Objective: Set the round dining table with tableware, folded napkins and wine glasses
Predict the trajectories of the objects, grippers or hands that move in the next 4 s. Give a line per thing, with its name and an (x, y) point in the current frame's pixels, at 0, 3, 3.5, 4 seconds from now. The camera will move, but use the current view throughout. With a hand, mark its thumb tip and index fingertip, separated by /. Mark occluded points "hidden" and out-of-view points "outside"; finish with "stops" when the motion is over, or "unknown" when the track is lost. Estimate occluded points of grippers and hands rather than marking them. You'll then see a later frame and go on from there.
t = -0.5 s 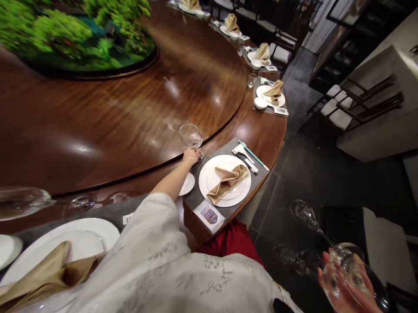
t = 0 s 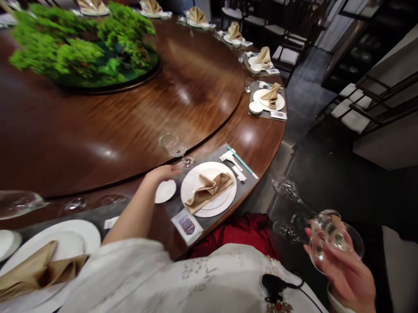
clear stemmed wine glass: (294, 198) (250, 44) (231, 59) (240, 45)
clear stemmed wine glass: (294, 232) (326, 30) hidden hidden
right hand: (329, 241)/(333, 221) (328, 40)/(331, 32) unknown

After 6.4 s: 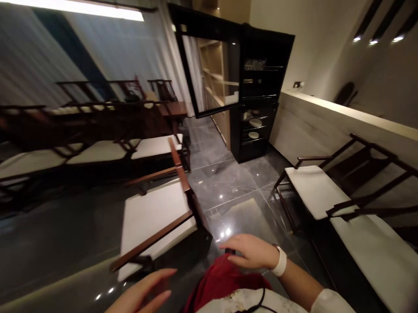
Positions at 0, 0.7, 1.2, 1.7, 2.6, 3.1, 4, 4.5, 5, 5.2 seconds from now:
clear glass tumbler: hidden hidden hidden hidden hidden hidden (268, 71) (269, 81) (275, 78) (276, 79)
clear glass tumbler: hidden hidden hidden hidden hidden (267, 53) (276, 80) (279, 82) (285, 76) (286, 77)
clear glass tumbler: hidden hidden hidden hidden hidden (272, 62) (279, 87) (282, 90) (285, 81) (286, 82)
right hand: (228, 260)/(217, 249) (268, 136)/(263, 139) (278, 71)/(273, 69) (251, 56)/(251, 57) (245, 58)/(243, 56) (273, 47)/(267, 49) (275, 80)/(265, 81) (278, 83)/(268, 82) (286, 78)/(280, 76) (286, 78)/(279, 78)

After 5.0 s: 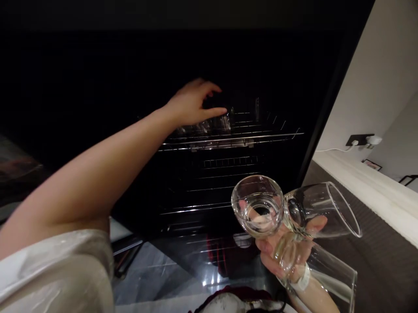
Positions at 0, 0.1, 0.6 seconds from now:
clear glass tumbler: (258, 206) (264, 207) (278, 202)
clear glass tumbler: (321, 211) (327, 215) (339, 216)
clear glass tumbler: (320, 274) (325, 272) (332, 271)
left hand: (225, 115)/(221, 96) (222, 116)/(218, 101) (231, 114)/(218, 107)
right hand: (328, 215)/(288, 207) (331, 217)/(284, 203) (342, 218)/(284, 195)

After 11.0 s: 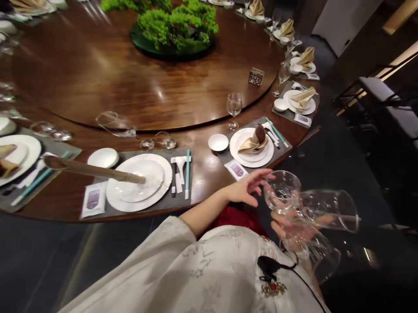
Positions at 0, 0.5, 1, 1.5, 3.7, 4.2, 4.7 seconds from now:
clear glass tumbler: (282, 192) (291, 112) (242, 119) (239, 122) (239, 122) (239, 122) hidden
clear glass tumbler: (329, 210) (334, 171) (346, 145) (317, 134) (273, 90) stops
clear glass tumbler: (315, 252) (373, 174) (360, 122) (356, 96) (319, 23) (280, 53) (298, 37)
left hand: (253, 193)/(257, 167) (295, 122)/(286, 112) (247, 124)/(237, 119) (250, 126)/(241, 127) unknown
right hand: (335, 203)/(293, 183) (371, 161)/(338, 153) (361, 115)/(334, 120) (346, 98)/(329, 101) (314, 31)/(310, 32) (279, 62)/(274, 58) (302, 37)/(305, 37)

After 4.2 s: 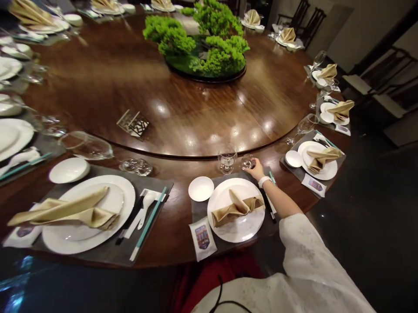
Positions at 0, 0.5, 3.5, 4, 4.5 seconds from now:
clear glass tumbler: (248, 163) (260, 173) hidden hidden hidden
right hand: (244, 169)/(250, 159) (290, 190)/(292, 197) (311, 45)/(312, 46) unknown

